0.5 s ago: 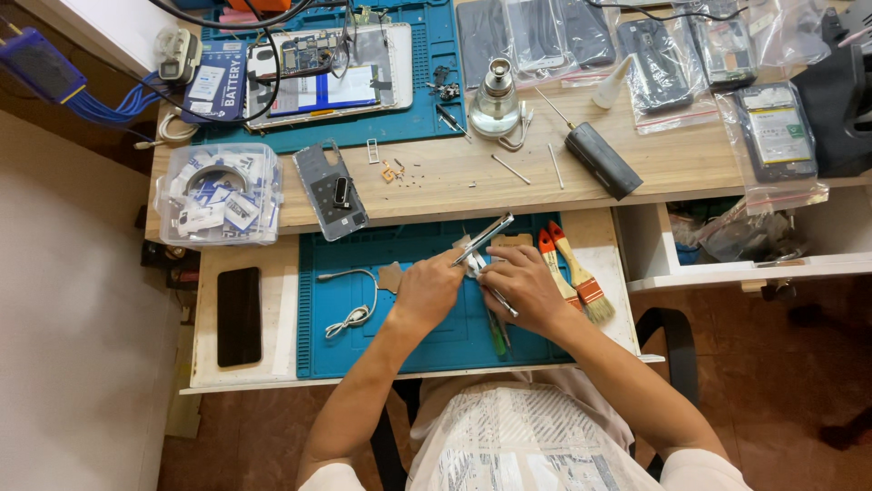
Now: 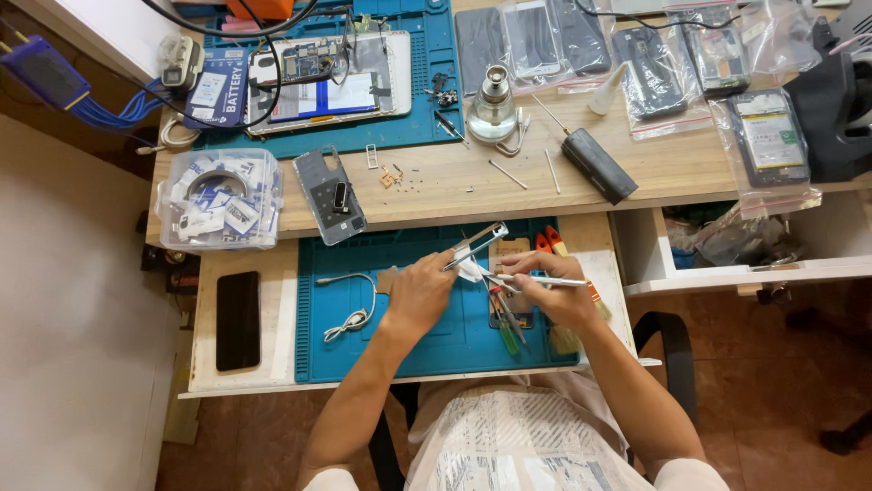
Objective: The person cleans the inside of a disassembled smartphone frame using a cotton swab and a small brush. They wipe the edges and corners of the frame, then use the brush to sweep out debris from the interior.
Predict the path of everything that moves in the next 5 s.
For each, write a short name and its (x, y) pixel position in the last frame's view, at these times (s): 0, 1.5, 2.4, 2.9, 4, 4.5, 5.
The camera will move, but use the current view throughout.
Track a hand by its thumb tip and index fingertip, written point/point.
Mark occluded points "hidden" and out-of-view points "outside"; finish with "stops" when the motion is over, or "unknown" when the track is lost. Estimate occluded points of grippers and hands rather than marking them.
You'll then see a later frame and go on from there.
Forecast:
smartphone mid-frame: (473, 247) (444, 257) (445, 245) (434, 240) stops
silver precision knife: (541, 280) (542, 246) (540, 241) (566, 290) (536, 302) (535, 305) (537, 310)
left hand: (452, 270)/(452, 273) (480, 273)/(432, 208) (428, 229)/(470, 221) (389, 222)/(452, 210) (372, 232)/(448, 207) stops
right hand: (515, 279)/(511, 280) (507, 246)/(516, 228) (510, 234)/(514, 226) (528, 281)/(522, 260) (505, 277)/(504, 274) (503, 278)/(499, 278) (506, 278)/(503, 283)

